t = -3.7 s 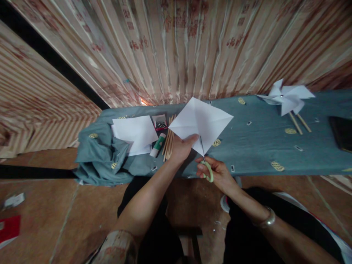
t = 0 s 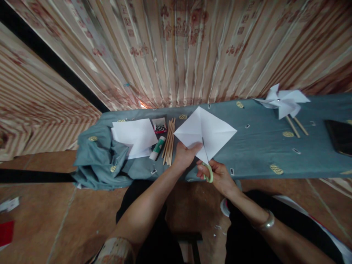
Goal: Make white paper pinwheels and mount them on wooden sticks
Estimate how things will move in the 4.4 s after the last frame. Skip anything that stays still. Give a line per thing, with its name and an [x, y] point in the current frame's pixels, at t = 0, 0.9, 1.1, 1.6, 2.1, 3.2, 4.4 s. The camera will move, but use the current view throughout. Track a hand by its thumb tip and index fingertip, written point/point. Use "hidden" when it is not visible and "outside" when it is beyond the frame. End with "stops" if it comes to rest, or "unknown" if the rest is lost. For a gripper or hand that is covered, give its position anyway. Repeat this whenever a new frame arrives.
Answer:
creased white paper square: [203, 133] [194, 125] [190, 122] [208, 141] [215, 141] [203, 127] [194, 119]
green-handled scissors: [207, 162] [204, 162] [208, 165] [254, 137] [247, 136] [226, 133] [214, 155]
left hand: [202, 144]/[198, 144] [194, 136]/[191, 133] [190, 134]/[187, 132] [201, 150]/[198, 143] [205, 143]/[202, 142] unknown
right hand: [196, 168]/[201, 170] [199, 169]/[197, 171] [207, 175]/[203, 176] [239, 142]/[238, 138] [230, 141]/[235, 136] [208, 138]/[215, 137] [213, 160]/[206, 163]

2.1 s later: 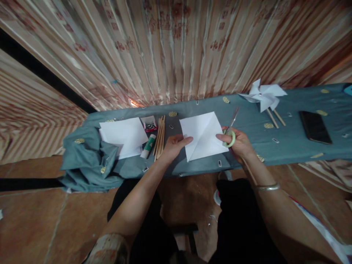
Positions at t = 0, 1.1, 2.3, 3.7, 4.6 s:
creased white paper square: [202, 136] [190, 123] [182, 116] [182, 117] [186, 120]
green-handled scissors: [230, 130] [211, 128] [201, 149] stops
right hand: [215, 135]/[220, 131] [195, 134]/[202, 132] [200, 154]/[195, 158] [197, 156]/[195, 159] [197, 156]/[196, 159]

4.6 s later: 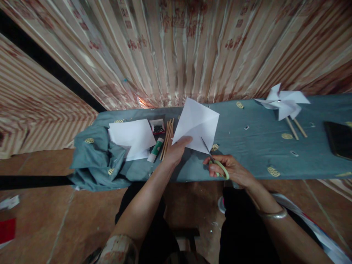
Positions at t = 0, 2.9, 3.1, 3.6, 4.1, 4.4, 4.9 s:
creased white paper square: [197, 125] [201, 130] [201, 130] [192, 127] [199, 137] [211, 150] [214, 155]
green-handled scissors: [212, 158] [213, 158] [213, 158] [218, 162] [251, 149] [250, 142] [239, 148]
left hand: [194, 137]/[190, 133] [197, 143]/[194, 139] [196, 143]/[195, 139] [190, 139]/[185, 134] [191, 140]/[187, 136] [201, 150]/[197, 144] [204, 155]/[201, 146]
right hand: [208, 166]/[205, 167] [206, 165]/[208, 167] [206, 165]/[208, 166] [215, 172]/[213, 173] [245, 151]/[237, 151] [234, 147]/[236, 143] [227, 159]/[226, 151]

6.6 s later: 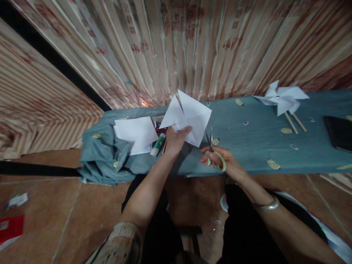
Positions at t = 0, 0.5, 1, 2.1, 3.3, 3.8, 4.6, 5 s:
creased white paper square: [187, 118] [191, 118] [193, 119] [192, 119] [191, 120] [193, 121] [193, 122] [195, 123]
green-handled scissors: [212, 150] [204, 158] [205, 158] [205, 158] [205, 158] [205, 158] [206, 156] [207, 155]
left hand: [192, 127]/[185, 121] [194, 128]/[186, 120] [195, 129]/[188, 122] [195, 129]/[191, 124] [193, 128]/[188, 123] [195, 129]/[188, 123] [195, 130]/[190, 127] [196, 135]/[190, 126]
right hand: [206, 153]/[202, 153] [198, 165]/[198, 166] [198, 164]/[197, 165] [199, 164]/[199, 167] [198, 166]/[199, 166] [197, 165]/[200, 165] [198, 164]/[200, 164] [199, 163]/[201, 164]

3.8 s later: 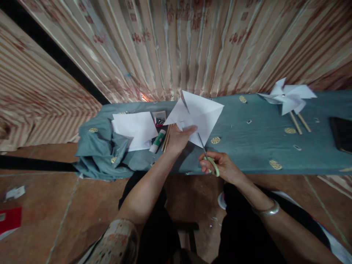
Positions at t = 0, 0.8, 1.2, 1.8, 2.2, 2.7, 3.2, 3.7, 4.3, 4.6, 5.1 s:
creased white paper square: [195, 118] [195, 118] [197, 120] [199, 122] [198, 121] [199, 122] stops
left hand: [197, 126]/[190, 120] [197, 128]/[192, 123] [198, 132]/[191, 123] [200, 132]/[194, 122] [200, 133]/[194, 120] [201, 134]/[196, 121] [202, 136]/[196, 125] stops
right hand: [198, 164]/[200, 164] [199, 163]/[201, 163] [200, 161]/[202, 162] [200, 160]/[202, 161] [200, 159]/[202, 160] [201, 159]/[202, 158] [202, 157]/[203, 159] [201, 158]/[205, 160] stops

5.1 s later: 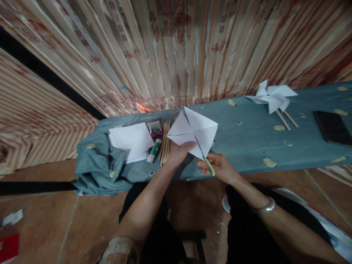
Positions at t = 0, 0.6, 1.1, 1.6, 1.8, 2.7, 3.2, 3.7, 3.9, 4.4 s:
creased white paper square: [193, 131] [183, 126] [196, 138] [204, 146] [203, 141] [191, 128] [182, 119] [187, 122] stops
green-handled scissors: [205, 158] [218, 158] [243, 133] [232, 137] [232, 135] [216, 138] [203, 156] stops
left hand: [196, 143]/[189, 134] [185, 136]/[178, 128] [193, 147]/[189, 139] [199, 153]/[196, 146] [196, 141]/[196, 139] [197, 140]/[191, 134] [188, 133]/[183, 126] [191, 135]/[187, 131] stops
right hand: [195, 166]/[200, 166] [212, 167]/[215, 169] [231, 134]/[230, 137] [220, 147]/[222, 141] [219, 145]/[221, 138] [203, 140]/[206, 141] [198, 159]/[196, 167] [198, 159]/[197, 165] stops

